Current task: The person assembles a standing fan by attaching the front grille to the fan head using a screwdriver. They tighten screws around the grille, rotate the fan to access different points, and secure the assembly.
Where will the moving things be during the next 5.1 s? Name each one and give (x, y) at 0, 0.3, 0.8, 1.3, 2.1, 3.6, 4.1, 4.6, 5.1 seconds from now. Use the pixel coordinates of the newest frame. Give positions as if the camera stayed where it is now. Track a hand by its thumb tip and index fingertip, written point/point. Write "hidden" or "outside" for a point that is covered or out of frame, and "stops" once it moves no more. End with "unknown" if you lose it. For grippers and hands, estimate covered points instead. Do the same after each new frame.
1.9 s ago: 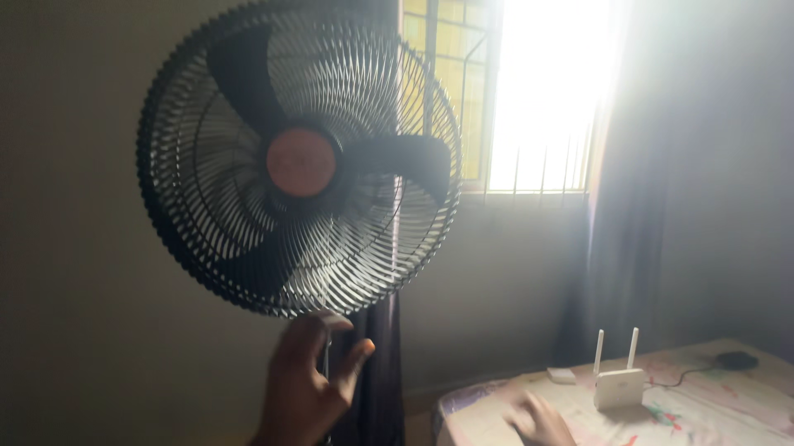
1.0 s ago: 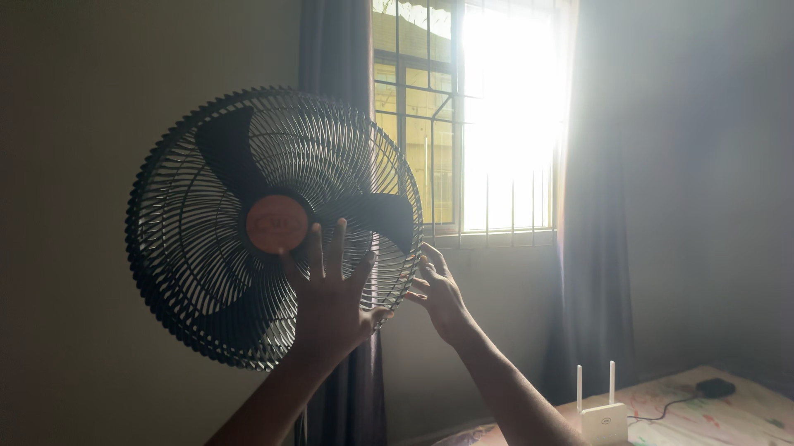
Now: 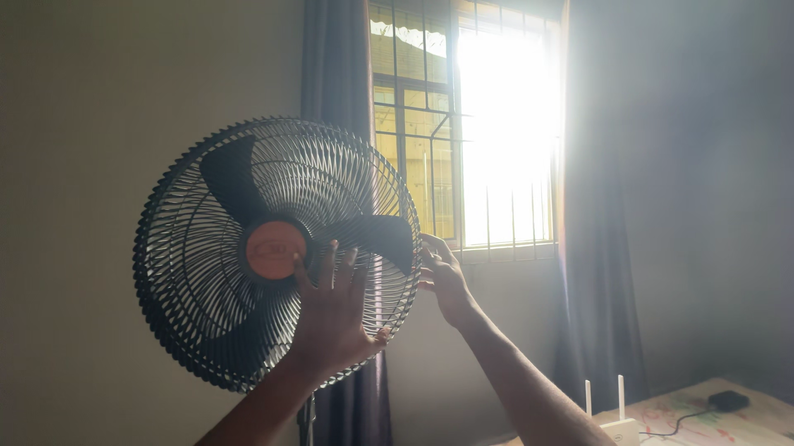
black standing fan with orange hub: (275, 249) (271, 251) (272, 250) (274, 248) (275, 253) (279, 250) (279, 242) (292, 235) (291, 235)
left hand: (386, 333)/(362, 260) (380, 337)/(359, 261) (382, 334)/(358, 266) (385, 335)/(357, 269) (378, 335)/(353, 273) (380, 332)/(357, 272) (286, 343)/(233, 324) (249, 357)/(267, 360) (251, 358)/(266, 362)
right hand: (425, 251)/(421, 235) (420, 249)/(416, 238) (420, 248)/(417, 237) (425, 242)/(420, 233) (416, 257)/(418, 235) (409, 258)/(412, 245) (387, 321)/(410, 286) (363, 347)/(392, 324) (350, 365)/(385, 336)

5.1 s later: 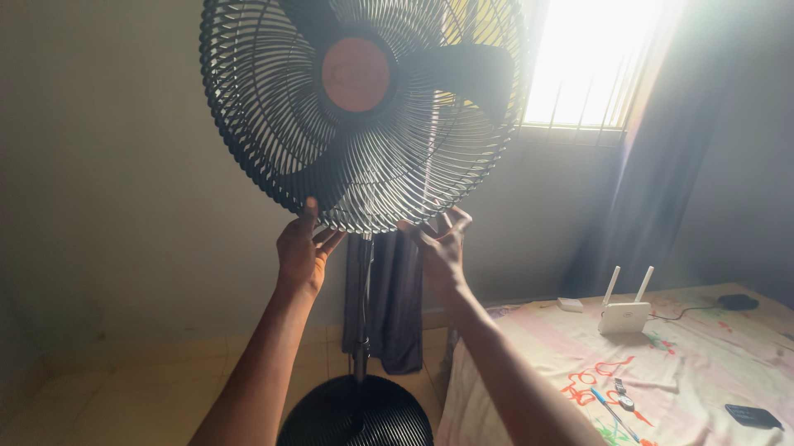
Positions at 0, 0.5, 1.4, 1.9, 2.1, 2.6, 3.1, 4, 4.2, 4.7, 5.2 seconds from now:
black standing fan with orange hub: (356, 74) (351, 77) (342, 77) (338, 81) (337, 86) (335, 89) (335, 87) (344, 86) (344, 87) (347, 91) (352, 92)
left hand: (309, 202)/(320, 211) (309, 205)/(318, 215) (305, 208)/(317, 214) (303, 207)/(315, 216) (304, 208)/(315, 217) (304, 208)/(311, 218) (307, 209)/(312, 216) (305, 215)/(308, 220) (302, 215)/(307, 226) stops
right hand: (405, 225)/(442, 204) (404, 224)/(436, 209) (431, 191)/(474, 184) (464, 183)/(478, 180) (463, 171)/(484, 171) (459, 169)/(482, 176) (463, 174)/(475, 175) (450, 202)/(479, 182) (475, 183)/(487, 176) (511, 93)/(525, 83) (518, 94)/(518, 87)

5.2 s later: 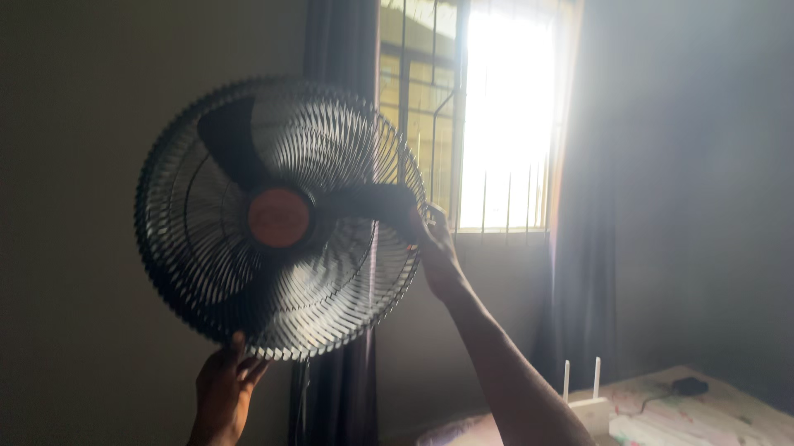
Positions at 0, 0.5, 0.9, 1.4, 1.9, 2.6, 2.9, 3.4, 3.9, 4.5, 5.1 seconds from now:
black standing fan with orange hub: (279, 217) (285, 202) (297, 201) (297, 203) (297, 203) (291, 206) (287, 206) (283, 207) (285, 209) (295, 207) (284, 200)
left hand: (237, 338)/(244, 347) (245, 330)/(250, 332) (256, 330)/(256, 333) (256, 330)/(256, 335) (256, 330)/(259, 334) (258, 335)/(256, 339) (257, 333)/(253, 341) (252, 337)/(252, 347) (254, 336)/(255, 337) (259, 336)/(252, 338) (251, 333)/(254, 333)
right hand: (416, 212)/(420, 203) (332, 331)/(352, 322) (336, 331)/(339, 331) (320, 337)/(338, 327) (322, 337)/(342, 329) (334, 320)/(371, 314) (339, 328)/(379, 313) (348, 329)/(375, 314) (342, 328)/(376, 317) (360, 330)/(383, 315) (352, 329)/(377, 318)

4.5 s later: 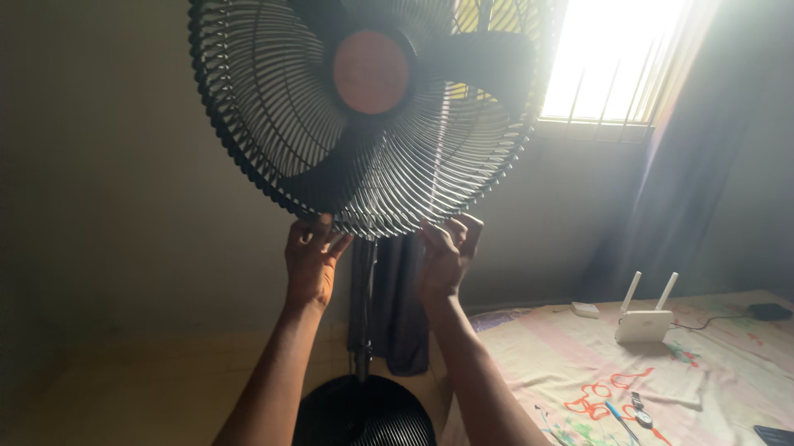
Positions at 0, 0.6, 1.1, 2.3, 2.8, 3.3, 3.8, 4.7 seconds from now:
black standing fan with orange hub: (371, 72) (359, 60) (328, 48) (286, 43) (292, 44) (286, 55) stops
left hand: (327, 218)/(319, 219) (318, 213)/(321, 214) (297, 206)/(311, 205) (278, 197)/(298, 203) (275, 196)/(292, 200) (268, 203)/(280, 207) (271, 202)/(286, 202) (275, 203)/(287, 203)
right hand: (431, 227)/(458, 214) (423, 224)/(452, 216) (383, 228)/(436, 213) (359, 272)/(376, 278) (392, 237)/(423, 217) (384, 224)/(413, 224) (375, 212)/(404, 228) (380, 215)/(405, 223)

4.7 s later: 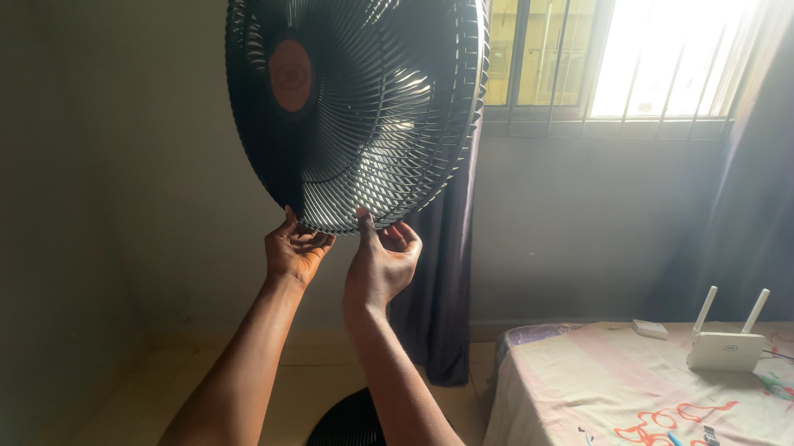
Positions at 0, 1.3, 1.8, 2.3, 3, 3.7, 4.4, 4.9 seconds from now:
black standing fan with orange hub: (290, 76) (304, 70) (309, 76) (318, 75) (316, 77) (318, 79) (318, 90) (324, 94)
left hand: (287, 206)/(306, 209) (296, 212)/(310, 210) (343, 220)/(353, 226) (348, 220)/(351, 221) (345, 221)/(342, 226) (348, 223)/(344, 235) (346, 241)/(346, 241) (350, 241)/(344, 253)
right hand: (362, 210)/(396, 222) (364, 218)/(389, 225) (374, 218)/(401, 226) (378, 220)/(398, 226) (379, 222)/(398, 230) (384, 228)/(417, 232) (402, 221)/(427, 224) (488, 126)/(524, 116)

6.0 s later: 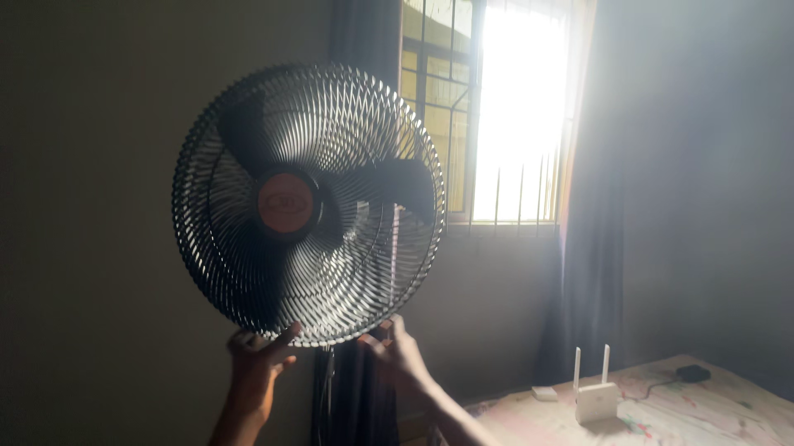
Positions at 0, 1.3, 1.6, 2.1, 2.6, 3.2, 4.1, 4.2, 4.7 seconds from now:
black standing fan with orange hub: (285, 202) (276, 199) (279, 203) (286, 202) (284, 202) (281, 199) (281, 200) (289, 197) (306, 204)
left hand: (298, 327)/(271, 334) (328, 282)/(268, 191) (333, 281)/(271, 197) (338, 277)/(283, 200) (340, 275)/(282, 202) (339, 273)/(282, 197) (331, 274)/(271, 205) (316, 268)/(260, 201) (181, 234)/(161, 239)
right hand: (364, 338)/(379, 313) (306, 355)/(315, 359) (304, 356)/(309, 357) (303, 359)/(305, 354) (300, 358)/(311, 358) (316, 355)/(319, 338) (392, 217)/(427, 195) (400, 218)/(429, 195) (411, 218)/(428, 198)

